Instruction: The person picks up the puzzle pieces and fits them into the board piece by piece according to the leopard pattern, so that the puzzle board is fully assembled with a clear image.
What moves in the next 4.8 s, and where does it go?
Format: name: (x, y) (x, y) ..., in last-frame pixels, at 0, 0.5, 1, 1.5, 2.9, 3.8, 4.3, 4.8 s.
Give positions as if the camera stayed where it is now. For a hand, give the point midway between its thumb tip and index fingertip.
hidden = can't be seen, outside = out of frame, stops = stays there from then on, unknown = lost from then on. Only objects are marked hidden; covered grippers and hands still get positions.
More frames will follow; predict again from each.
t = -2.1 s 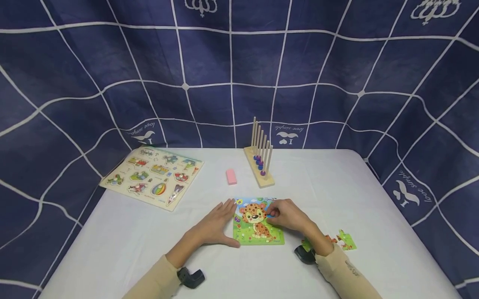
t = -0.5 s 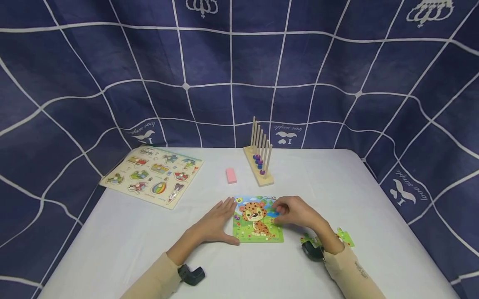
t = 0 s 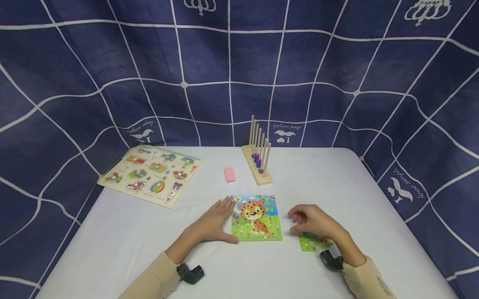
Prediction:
green grass puzzle piece: (308, 243) (308, 243) (308, 242) (307, 242) (298, 234) (267, 228) (248, 230) (242, 230)
right hand: (288, 227) (302, 240) (308, 248) (307, 248) (299, 238) (266, 232) (248, 232) (240, 232)

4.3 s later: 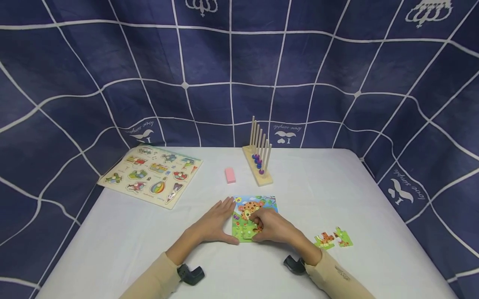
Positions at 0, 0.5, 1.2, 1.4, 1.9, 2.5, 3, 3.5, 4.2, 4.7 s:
right hand: (249, 233) (241, 233) (241, 231) (240, 232) (240, 232) (242, 231) (243, 231) (243, 232) (246, 234) (266, 235)

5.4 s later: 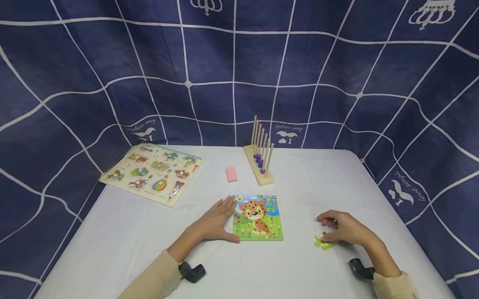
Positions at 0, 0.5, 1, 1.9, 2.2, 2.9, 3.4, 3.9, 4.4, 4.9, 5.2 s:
leopard body puzzle piece: (324, 242) (326, 240) (327, 239) (325, 236) (324, 235) (312, 231) (296, 227) (276, 226) (262, 226) stops
right hand: (319, 233) (329, 242) (328, 246) (327, 242) (325, 241) (314, 236) (297, 233) (277, 232) (262, 232) stops

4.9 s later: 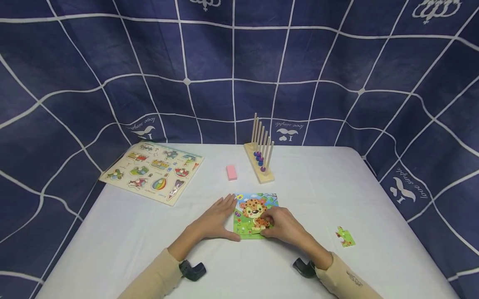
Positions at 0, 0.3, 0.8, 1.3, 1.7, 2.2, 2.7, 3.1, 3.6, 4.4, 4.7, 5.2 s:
right hand: (259, 230) (259, 230) (260, 233) (260, 231) (259, 232) (259, 231) (259, 231) (261, 232) (281, 236) (329, 238) (340, 241) (346, 242)

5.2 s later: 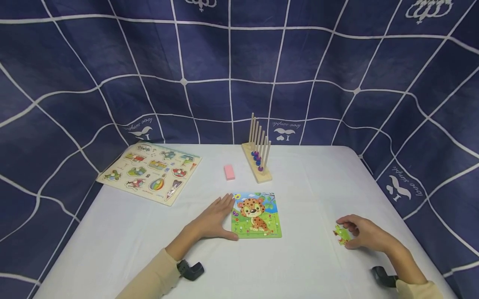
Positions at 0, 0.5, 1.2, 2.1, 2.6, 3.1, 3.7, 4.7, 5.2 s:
green corner puzzle piece with orange spot: (343, 234) (343, 236) (341, 237) (337, 237) (333, 234) (328, 232) (298, 226) (272, 224) (272, 225)
right hand: (343, 240) (344, 242) (342, 244) (337, 242) (334, 241) (329, 238) (297, 230) (267, 228) (267, 228)

